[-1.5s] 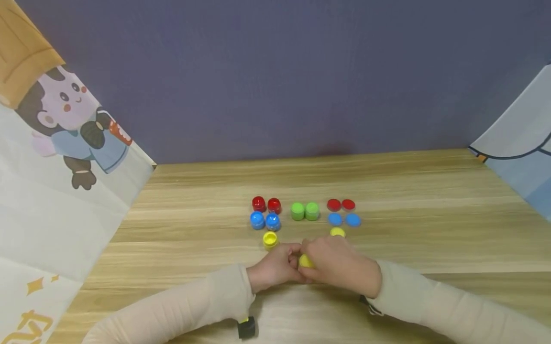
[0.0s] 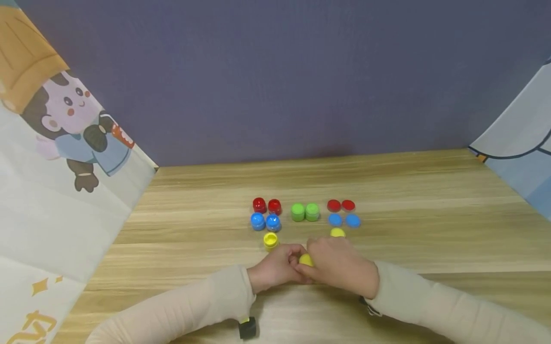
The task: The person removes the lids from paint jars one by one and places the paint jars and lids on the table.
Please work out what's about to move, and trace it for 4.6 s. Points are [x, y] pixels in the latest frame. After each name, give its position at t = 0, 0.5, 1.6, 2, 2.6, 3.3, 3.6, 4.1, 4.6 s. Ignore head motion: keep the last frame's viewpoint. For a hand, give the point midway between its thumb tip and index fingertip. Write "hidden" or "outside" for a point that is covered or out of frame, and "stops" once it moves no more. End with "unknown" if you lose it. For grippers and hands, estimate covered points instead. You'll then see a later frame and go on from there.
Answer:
yellow paint jar: [307, 266] [307, 269] [307, 266] [307, 265] [303, 265] [283, 270] [271, 267] [256, 255] [246, 240]
yellow jar lid: [307, 260] [307, 262] [307, 260] [307, 260] [336, 245] [356, 236] [355, 236] [354, 235] hidden
left hand: [315, 276] [316, 272] [315, 275] [314, 276] [311, 274] [291, 279] [279, 277] [264, 263] [253, 247]
right hand: [308, 267] [307, 268] [309, 268] [311, 267] [338, 248] [361, 242] [360, 241] [358, 241] [342, 230]

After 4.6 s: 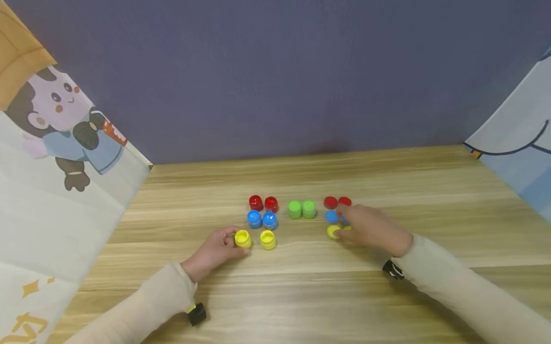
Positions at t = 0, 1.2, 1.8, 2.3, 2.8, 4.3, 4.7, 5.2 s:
green paint jar: [309, 210] [309, 210] [309, 209] [314, 218] [315, 239] [300, 270] stops
green jar lid: [309, 204] [309, 205] [309, 205] [314, 214] [314, 236] [300, 266] stops
left hand: [250, 246] [256, 242] [250, 236] [249, 232] [271, 243] [306, 274] stops
right hand: [340, 228] [312, 212] [313, 211] [318, 221] [318, 243] [302, 274] stops

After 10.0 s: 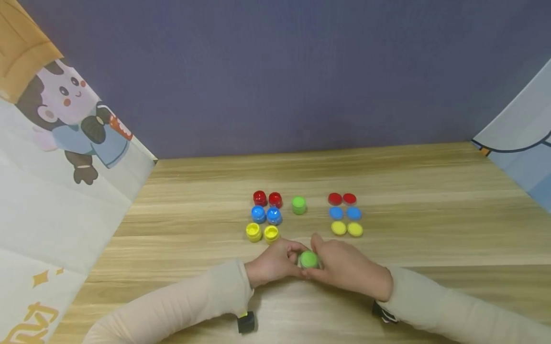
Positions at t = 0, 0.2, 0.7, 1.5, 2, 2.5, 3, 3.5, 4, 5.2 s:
green paint jar: [308, 263] [308, 263] [308, 265] [307, 264] [307, 264] [298, 261] [280, 260] [269, 256] stops
green jar lid: [308, 258] [308, 258] [308, 259] [307, 258] [308, 258] [336, 247] [344, 246] stops
left hand: [314, 269] [316, 270] [316, 271] [316, 271] [315, 270] [305, 269] [287, 268] [276, 263] [276, 262] [269, 258]
right hand: [310, 267] [310, 268] [311, 262] [309, 266] [314, 263] [342, 249] [350, 252] [343, 243] [309, 208] [304, 209]

